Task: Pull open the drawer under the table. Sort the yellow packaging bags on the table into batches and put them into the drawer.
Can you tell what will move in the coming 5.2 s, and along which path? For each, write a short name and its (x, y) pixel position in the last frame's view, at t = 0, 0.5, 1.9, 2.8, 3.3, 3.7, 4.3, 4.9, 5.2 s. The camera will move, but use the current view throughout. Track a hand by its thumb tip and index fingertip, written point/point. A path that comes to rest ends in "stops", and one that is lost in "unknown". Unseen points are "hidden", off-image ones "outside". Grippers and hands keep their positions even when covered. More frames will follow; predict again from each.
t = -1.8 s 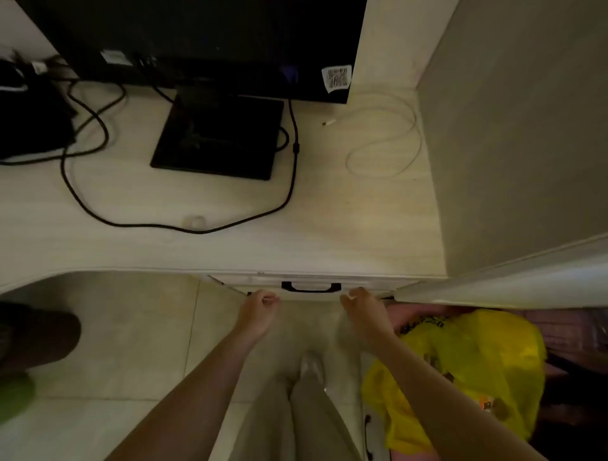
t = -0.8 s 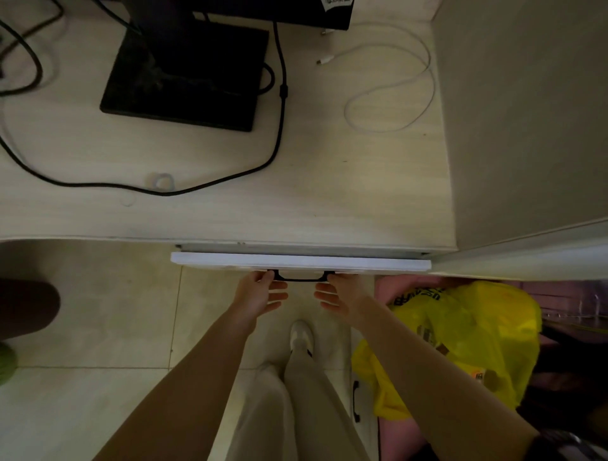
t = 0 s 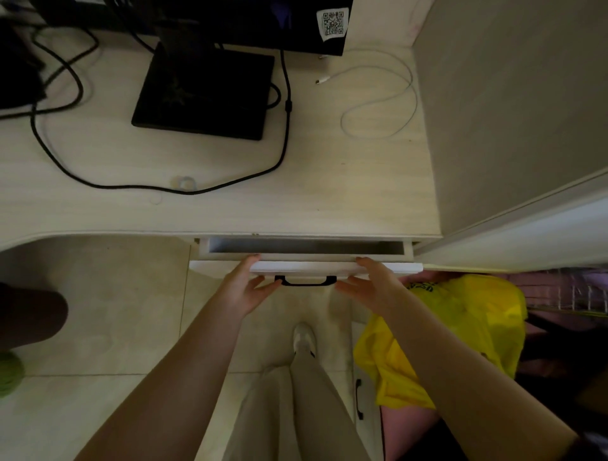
white drawer with black handle: (306, 258) (307, 272) (303, 325) (332, 236) (332, 236) (332, 236) hidden hidden hidden
left hand: (267, 258)/(266, 260) (266, 291)/(265, 293) (247, 393)/(250, 385) outside outside outside outside outside outside
right hand: (349, 260)/(354, 264) (355, 292)/(360, 294) (347, 386)/(348, 387) (161, 399)/(168, 368) outside outside outside outside outside

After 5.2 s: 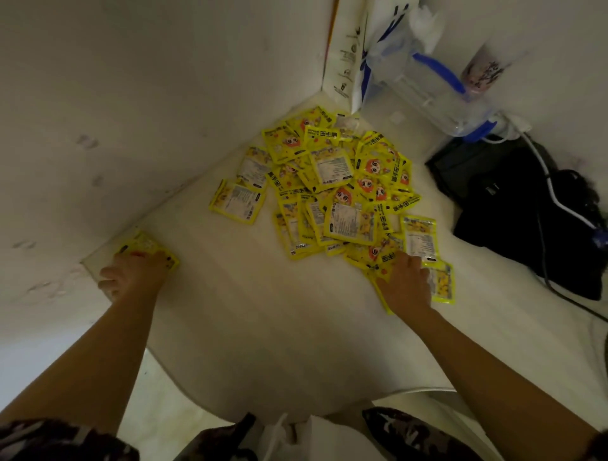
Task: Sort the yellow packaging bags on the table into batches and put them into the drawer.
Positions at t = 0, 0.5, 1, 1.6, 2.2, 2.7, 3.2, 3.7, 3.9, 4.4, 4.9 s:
bunch of yellow packets: (147, 254) (155, 255) (197, 261) (306, 230) (307, 227) (302, 252) (309, 268) (322, 271) (322, 268) (303, 271) (309, 281)
bunch of yellow packets: (391, 286) (385, 290) (396, 294) (364, 229) (349, 228) (357, 243) (365, 257) (352, 223) (349, 224) (355, 229) (385, 247)
left hand: (161, 261)/(126, 264) (170, 265)/(123, 246) (219, 266)/(192, 259) (324, 225)/(314, 227) (331, 212)/(307, 222) (315, 249)/(306, 247) (319, 268)/(315, 265) (332, 260)/(320, 256) (331, 258)/(321, 256) (309, 265)/(303, 264) (313, 276)/(313, 271)
right hand: (372, 275)/(400, 257) (370, 281)/(399, 267) (388, 286)/(403, 274) (366, 228)/(365, 216) (358, 225)/(354, 208) (361, 245)/(365, 221) (367, 262)/(368, 241) (366, 218)/(365, 212) (361, 222)/(354, 205) (364, 227)/(362, 214) (393, 241)/(396, 229)

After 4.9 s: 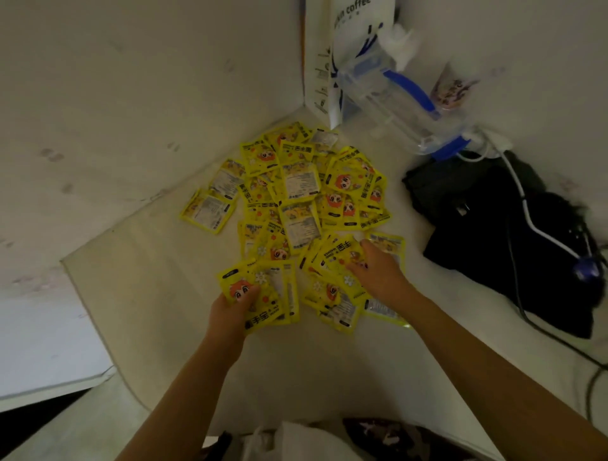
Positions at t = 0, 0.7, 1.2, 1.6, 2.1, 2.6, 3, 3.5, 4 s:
bunch of yellow packets: (258, 294) (281, 380) outside outside outside outside outside outside outside
bunch of yellow packets: (342, 264) (358, 423) outside outside outside outside outside outside outside
left hand: (259, 288)/(259, 284) (285, 377)/(286, 366) outside outside outside outside outside outside outside
right hand: (343, 259)/(352, 247) (369, 427)/(382, 426) outside outside outside outside outside outside outside

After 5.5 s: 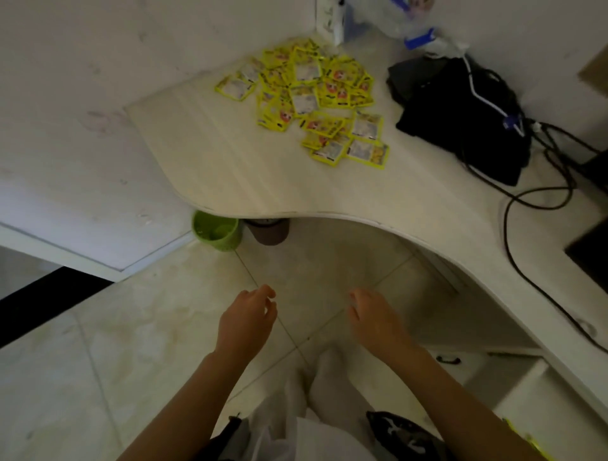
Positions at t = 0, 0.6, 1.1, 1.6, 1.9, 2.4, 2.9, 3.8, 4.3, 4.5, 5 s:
bunch of yellow packets: (276, 113) (276, 113) (276, 113) (277, 109) (278, 113) (273, 115) (271, 117) (261, 102) (267, 87) (271, 92) (273, 90)
bunch of yellow packets: (323, 125) (323, 125) (323, 125) (317, 121) (316, 124) (314, 115) (312, 101) (320, 98) (333, 130) (332, 136) (323, 130)
left hand: (274, 297)/(275, 289) (272, 182)/(272, 181) (267, 121)/(266, 119) (286, 108)/(267, 97) (284, 116)/(267, 101) (271, 120)/(262, 113) (265, 117)/(257, 118) (263, 102)/(254, 100) (270, 89)/(266, 84) (274, 90)/(270, 89) (275, 90)/(272, 89)
right hand: (351, 299)/(349, 291) (330, 175)/(328, 173) (319, 118)/(321, 120) (317, 120)/(328, 110) (315, 123)/(322, 113) (311, 115)/(319, 106) (307, 93)/(312, 102) (319, 81)/(335, 85) (332, 117)/(332, 124) (331, 121)/(334, 132) (321, 116)/(326, 124)

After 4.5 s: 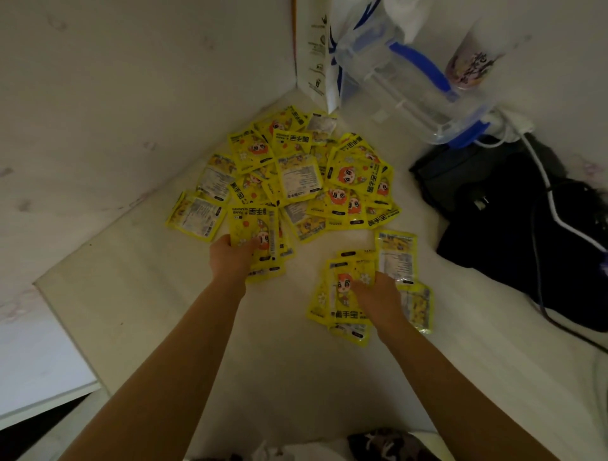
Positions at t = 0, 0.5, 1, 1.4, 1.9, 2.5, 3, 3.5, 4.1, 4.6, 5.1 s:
bunch of yellow packets: (255, 238) (257, 236) (261, 234) (257, 244) (268, 287) (268, 348) (344, 448) outside outside outside outside
bunch of yellow packets: (351, 287) (339, 283) (344, 280) (355, 281) (362, 301) (352, 398) outside outside outside outside outside
left hand: (259, 235)/(253, 237) (261, 236)/(257, 240) (265, 231)/(259, 235) (261, 242)/(255, 239) (269, 288)/(269, 279) (269, 347)/(272, 334) (342, 448)/(350, 433) outside outside outside outside
right hand: (350, 274)/(354, 277) (335, 268)/(341, 272) (340, 267)/(346, 264) (356, 260)/(367, 255) (368, 285)/(373, 272) (367, 383)/(375, 378) outside outside outside outside outside

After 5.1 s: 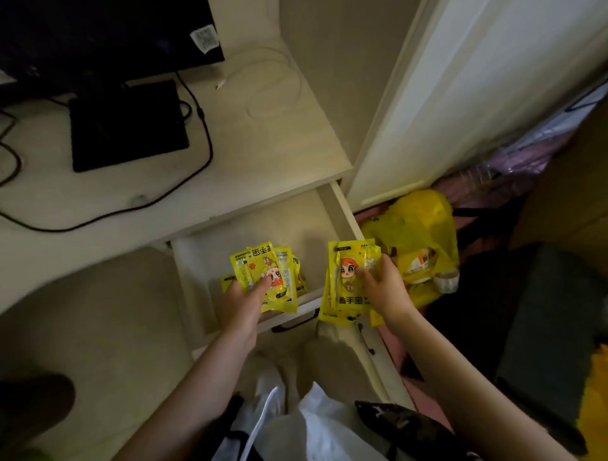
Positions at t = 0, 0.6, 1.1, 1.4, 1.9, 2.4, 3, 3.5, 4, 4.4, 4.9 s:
bunch of yellow packets: (265, 278) (281, 259) (289, 265) (291, 267) (292, 268) (292, 268) (292, 268) (292, 268) hidden hidden hidden
bunch of yellow packets: (351, 280) (331, 236) (321, 249) (322, 256) (323, 253) (323, 253) (323, 253) hidden hidden hidden hidden
left hand: (275, 273)/(266, 273) (285, 254)/(274, 262) (292, 261)/(273, 270) (293, 266)/(284, 272) (270, 271)/(275, 275) (243, 301)/(236, 294) outside/(145, 456) outside outside outside outside
right hand: (358, 264)/(364, 256) (334, 223)/(335, 220) (324, 239)/(327, 231) (332, 248)/(331, 241) (331, 254)/(333, 246) (305, 260)/(301, 252) (194, 383)/(186, 371) outside outside outside outside

